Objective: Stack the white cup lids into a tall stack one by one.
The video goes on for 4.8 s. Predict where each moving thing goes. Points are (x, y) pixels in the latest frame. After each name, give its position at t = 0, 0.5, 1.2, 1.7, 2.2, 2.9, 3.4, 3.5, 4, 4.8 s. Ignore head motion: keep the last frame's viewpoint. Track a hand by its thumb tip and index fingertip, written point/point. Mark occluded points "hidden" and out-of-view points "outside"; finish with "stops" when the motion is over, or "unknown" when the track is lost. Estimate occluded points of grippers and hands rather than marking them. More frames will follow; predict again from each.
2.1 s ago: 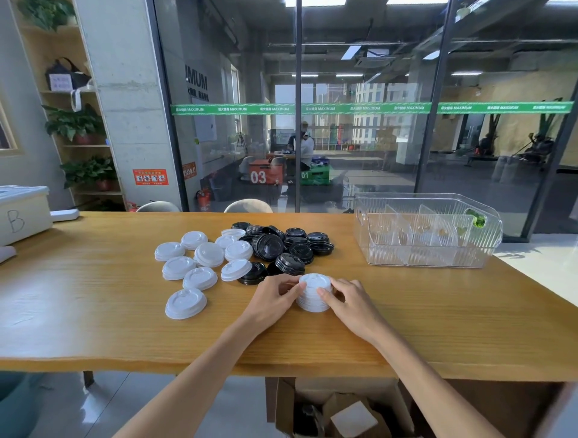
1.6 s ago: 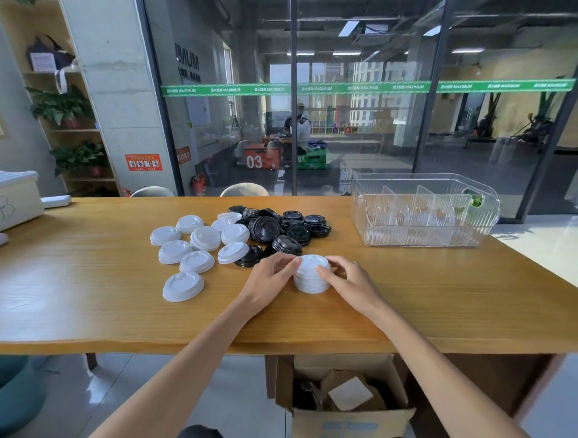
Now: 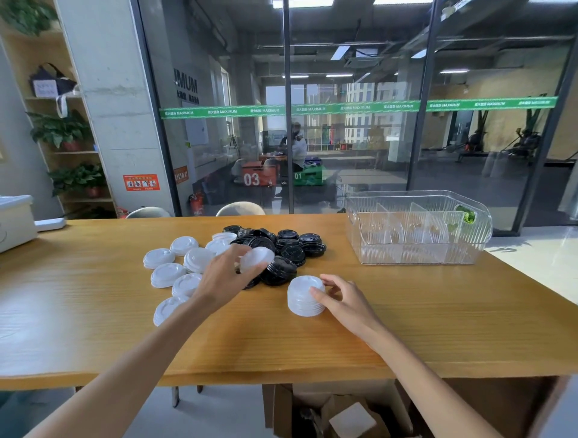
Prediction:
white cup lid: (256, 259) (304, 281) (306, 285) stops
white cup lid: (186, 285) (186, 285) (186, 285) (186, 285) (186, 285) (186, 285) (186, 285) (186, 285) (188, 283) (230, 258)
left hand: (265, 263)/(250, 252) (311, 293)/(299, 263) (309, 293)/(306, 272) (301, 285)/(302, 273) (300, 285)/(302, 274) (313, 305)/(301, 277) (313, 309)/(301, 276) (314, 308)/(298, 270) (209, 284)/(195, 276) (247, 264)/(230, 253)
right hand: (312, 289)/(319, 275) (327, 275)/(322, 271) (318, 285)/(318, 278) (317, 288)/(318, 284) (317, 289)/(319, 287) (317, 289)/(317, 281) stops

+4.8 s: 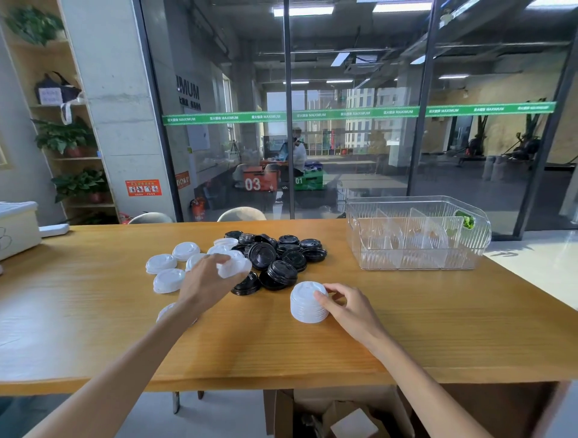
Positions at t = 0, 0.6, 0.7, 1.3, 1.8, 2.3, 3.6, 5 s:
white cup lid: (232, 265) (308, 285) (310, 287) (307, 291) stops
left hand: (248, 269)/(232, 259) (324, 294)/(311, 272) (326, 296)/(310, 273) (322, 297)/(304, 274) (314, 300)/(302, 279) (310, 300)/(306, 280) (304, 289)/(303, 284) (208, 311)/(174, 294)
right hand: (316, 292)/(321, 284) (327, 282)/(317, 299) (330, 280)/(322, 304) (320, 290)/(317, 281) (319, 291)/(319, 283) (313, 297)/(321, 280) (320, 291)/(320, 286) (303, 314)/(312, 281)

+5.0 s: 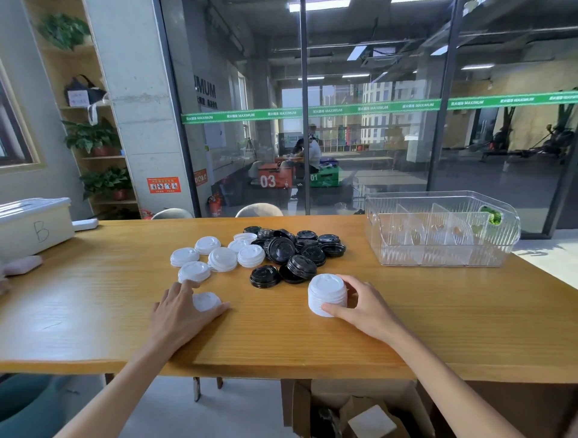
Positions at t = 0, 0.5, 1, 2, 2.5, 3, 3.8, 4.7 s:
white cup lid: (204, 303) (233, 286) (321, 275) (331, 282) stops
left hand: (231, 302)/(198, 285) (256, 287)/(231, 276) (344, 279)/(318, 262) (359, 288)/(330, 270) (316, 275)/(319, 279) (317, 276)/(316, 289) (315, 272)/(311, 290) (305, 266)/(315, 275)
right hand: (324, 307)/(333, 275) (323, 307)/(332, 275) (321, 308)/(338, 271) (328, 307)/(337, 267) (341, 283)/(333, 267) (343, 280)/(336, 280) (345, 278)/(334, 276) (330, 289)/(334, 277)

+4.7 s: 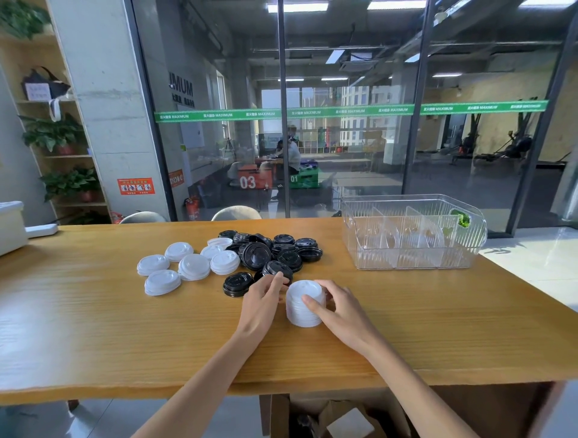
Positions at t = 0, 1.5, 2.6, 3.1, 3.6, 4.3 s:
white cup lid: (163, 281) (160, 275) (280, 281) (303, 288) stops
left hand: (280, 273)/(290, 282) (176, 278)/(146, 277) (298, 285)/(266, 280) (326, 290)/(285, 285) (318, 282)/(285, 288) (285, 279)/(290, 278)
right hand: (305, 297)/(310, 283) (299, 307)/(306, 284) (296, 316)/(314, 275) (300, 321)/(313, 276) (299, 316)/(309, 278) (304, 299)/(314, 268)

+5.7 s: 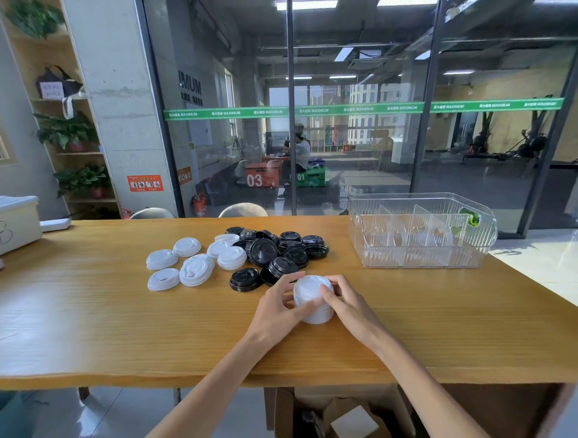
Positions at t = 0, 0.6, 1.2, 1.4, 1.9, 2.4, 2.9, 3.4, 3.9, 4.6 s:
white cup lid: (197, 268) (197, 268) (197, 268) (197, 268) (197, 268) (199, 264) (200, 265) (289, 267) (317, 278) (316, 286)
left hand: (319, 296)/(305, 272) (308, 283)/(305, 272) (302, 280)/(304, 274) (303, 279)/(305, 274) (301, 277)/(304, 268) (212, 271)/(189, 256) (213, 273)/(185, 263) (288, 285)/(280, 258) (313, 294)/(312, 262) (321, 313)/(306, 270)
right hand: (321, 284)/(319, 282) (320, 287)/(319, 284) (327, 279)/(330, 296) (326, 283)/(332, 295) (309, 291)/(317, 279) (307, 308)/(318, 279) (307, 309)/(319, 280) (321, 279)/(325, 263) (323, 283)/(322, 261) (313, 292)/(332, 277)

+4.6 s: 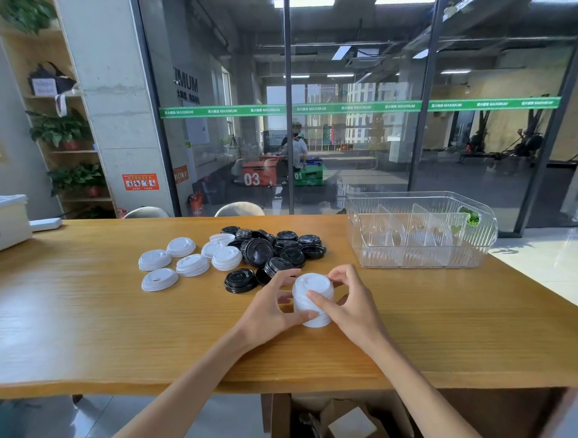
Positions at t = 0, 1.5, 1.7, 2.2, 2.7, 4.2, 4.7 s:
white cup lid: (159, 280) (159, 280) (159, 280) (159, 280) (159, 280) (157, 270) (246, 265)
left hand: (318, 316)/(303, 271) (299, 275)/(306, 274) (298, 275)/(309, 291) (299, 278)/(307, 276) (299, 276)/(308, 277) (175, 268)/(152, 266) (256, 273)/(246, 257)
right hand: (310, 294)/(329, 278) (313, 301)/(322, 275) (313, 299)/(323, 273) (323, 286)/(321, 283) (313, 299)/(320, 279) (312, 307)/(318, 278) (311, 308)/(318, 278)

